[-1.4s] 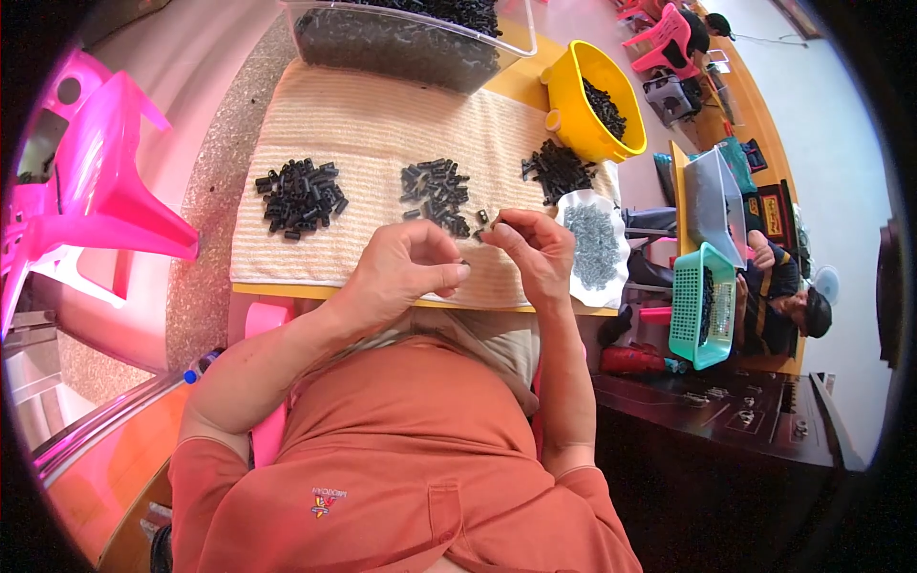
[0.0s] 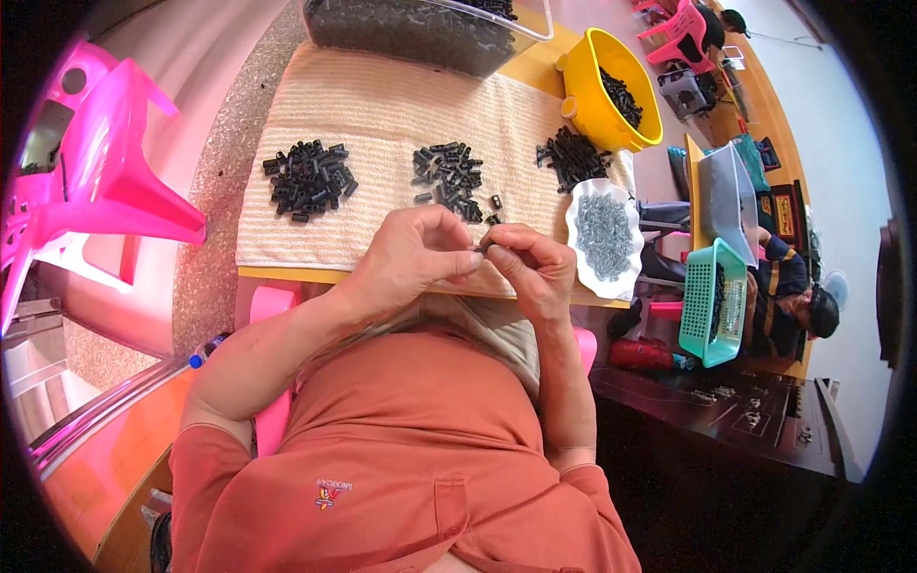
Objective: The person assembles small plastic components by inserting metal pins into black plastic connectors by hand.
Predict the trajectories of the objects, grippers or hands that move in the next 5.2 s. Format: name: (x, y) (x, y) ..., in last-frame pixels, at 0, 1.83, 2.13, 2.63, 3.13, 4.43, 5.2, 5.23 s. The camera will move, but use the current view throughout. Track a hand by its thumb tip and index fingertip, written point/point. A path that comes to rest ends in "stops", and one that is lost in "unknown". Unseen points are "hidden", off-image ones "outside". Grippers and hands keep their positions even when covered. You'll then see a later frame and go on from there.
black plastic connector sleeve: (484, 246) (482, 267) (486, 260) (489, 259) (487, 275) (483, 255) (478, 261) (477, 259)
left hand: (474, 257)/(466, 248) (471, 275)/(468, 253) (474, 269)/(468, 251) (475, 266)/(469, 247) (477, 280)/(472, 252) (476, 262)/(470, 238) stops
right hand: (492, 254)/(490, 237) (490, 275)/(483, 262) (491, 269)/(488, 258) (493, 265)/(492, 256) (495, 279)/(492, 270) (470, 277)/(494, 242) (469, 269)/(484, 251) (469, 270)/(482, 252)

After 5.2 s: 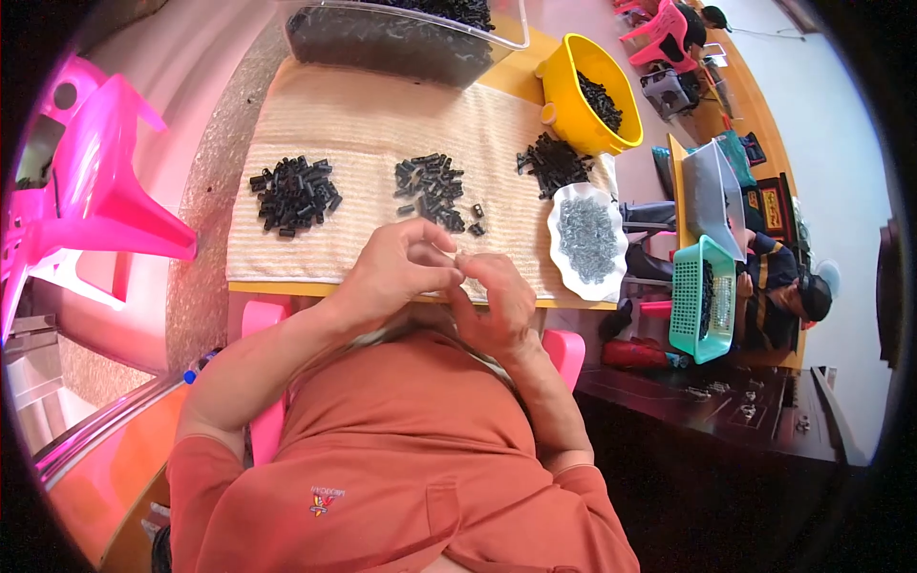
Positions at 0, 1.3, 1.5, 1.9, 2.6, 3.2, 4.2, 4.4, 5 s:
small black plastic connector: (477, 211) (477, 211) (477, 211) (480, 211) (477, 210) (474, 210) (460, 232) (449, 244) (452, 247)
left hand: (456, 275)/(452, 252) (457, 257)/(449, 252) (451, 249)/(444, 246) (444, 238)/(438, 235) (437, 229)/(428, 224) (439, 230)/(431, 229) (445, 236)/(439, 230) (446, 241)/(442, 232) (446, 248)/(447, 241)
right hand: (453, 278)/(465, 260) (614, 135)/(626, 125) (525, 193)/(531, 177) (476, 219)/(483, 205) (469, 179)/(464, 169) (487, 201)/(488, 196) (466, 240)/(466, 226) (452, 255)/(454, 240) (444, 263)/(455, 252)

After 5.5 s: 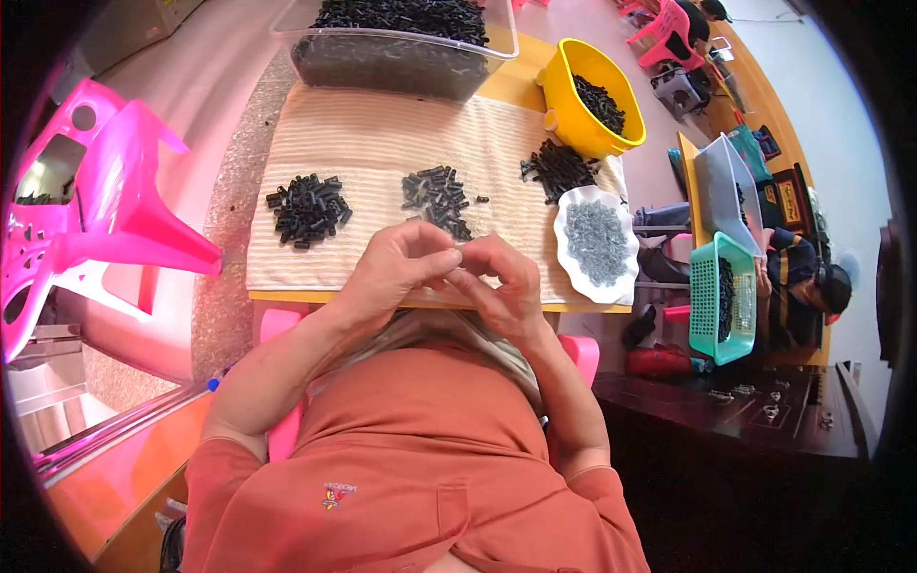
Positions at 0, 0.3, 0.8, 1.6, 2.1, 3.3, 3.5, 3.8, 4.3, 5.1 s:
small black plastic connector: (460, 255) (460, 258) (459, 264) (463, 268) (465, 270) (474, 281) (474, 283) (473, 280) (470, 275) (469, 273)
black plastic connector shell: (481, 240) (481, 240) (481, 240) (481, 240) (481, 240) (481, 240) (481, 240) (481, 240) (483, 241) (474, 266)
right hand: (452, 273)/(456, 256) (454, 279)/(459, 260) (485, 282)/(495, 265) (558, 271)/(573, 257) (560, 264)/(570, 259) (487, 282)/(481, 277) (485, 283)/(478, 279) (478, 296)/(475, 281) (493, 247)/(487, 231) (478, 269)/(476, 260)

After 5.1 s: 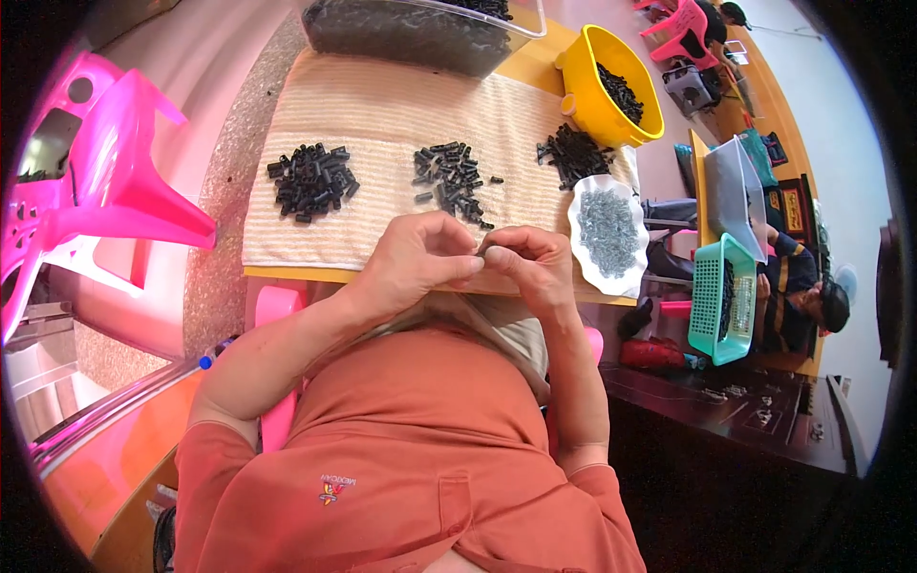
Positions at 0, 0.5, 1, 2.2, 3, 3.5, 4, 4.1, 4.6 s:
right hand: (488, 252)/(486, 241) (490, 255)/(485, 244) (490, 254)/(489, 244) (489, 267)/(486, 258) (481, 280)/(477, 245) (470, 271)/(488, 231) stops

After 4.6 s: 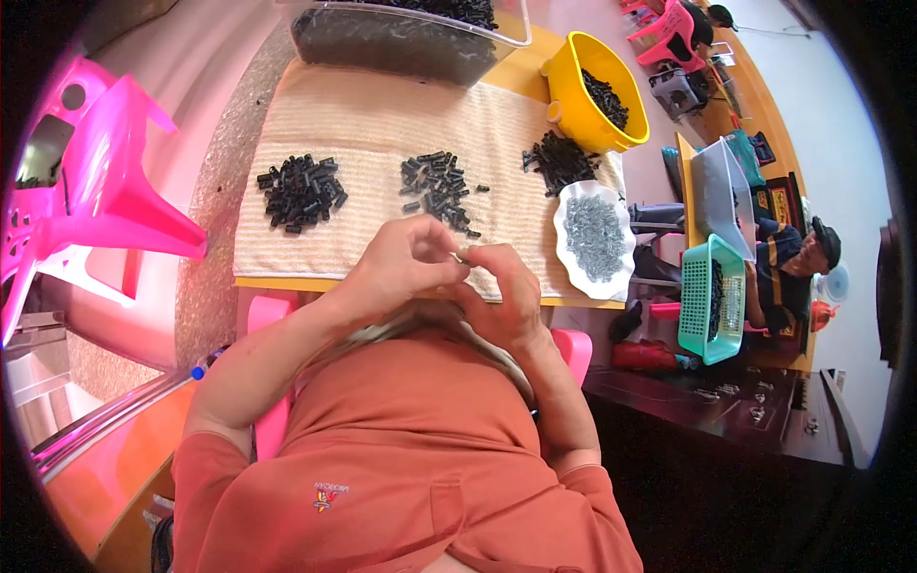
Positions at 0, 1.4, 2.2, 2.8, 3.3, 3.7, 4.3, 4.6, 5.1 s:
small black plastic insert: (483, 188) (483, 188) hidden hidden (414, 205) (429, 201) (448, 228) hidden hidden
left hand: (464, 271)/(454, 253) (459, 253)/(449, 250) (433, 219)/(427, 217) (405, 187)/(397, 188) (398, 185)/(390, 182) (404, 187)/(397, 185) (439, 228)/(440, 225) (443, 233)/(441, 232) (446, 246)/(439, 230)
right hand: (458, 277)/(472, 252) (509, 186)/(509, 167) (474, 205)/(476, 190) (457, 224)/(448, 207) (439, 217)/(433, 205) (439, 213)/(436, 200) (454, 231)/(449, 227) (452, 235)/(449, 235) (450, 251)/(450, 234)

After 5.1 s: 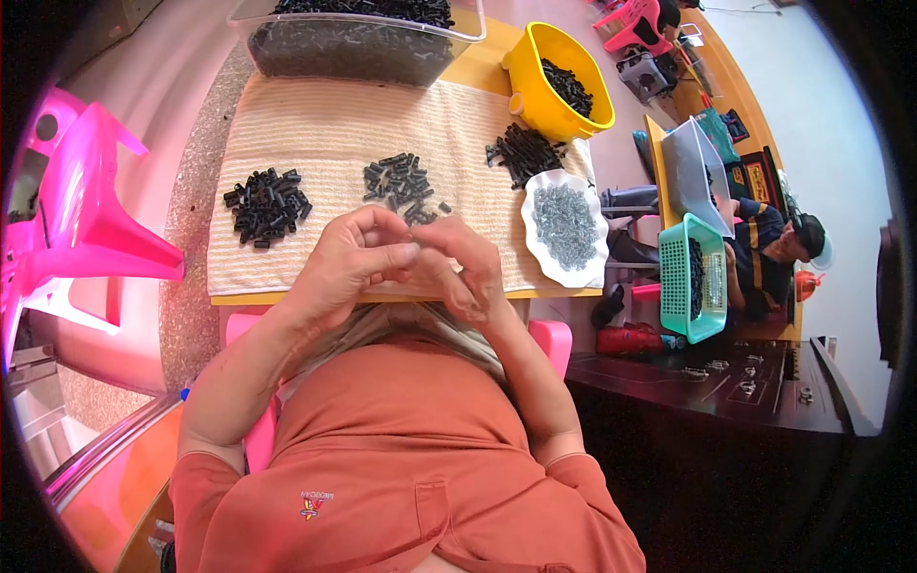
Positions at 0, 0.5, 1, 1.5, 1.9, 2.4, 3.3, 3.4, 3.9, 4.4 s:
left hand: (413, 248)/(405, 233) (417, 254)/(407, 235) (421, 263)/(416, 242) (423, 268)/(418, 249) (423, 267)/(418, 252) (427, 269)/(423, 253) (427, 271)/(422, 256) (427, 271)/(422, 256) (427, 269)/(422, 256) (430, 272)/(428, 266)
right hand: (417, 253)/(417, 236) (416, 269)/(416, 241) (428, 274)/(424, 253) (442, 272)/(435, 260) (440, 291)/(439, 268) (530, 255)/(546, 233) (530, 255)/(540, 246) (530, 256)/(540, 248) (532, 254)/(538, 251) (511, 261)/(517, 255)

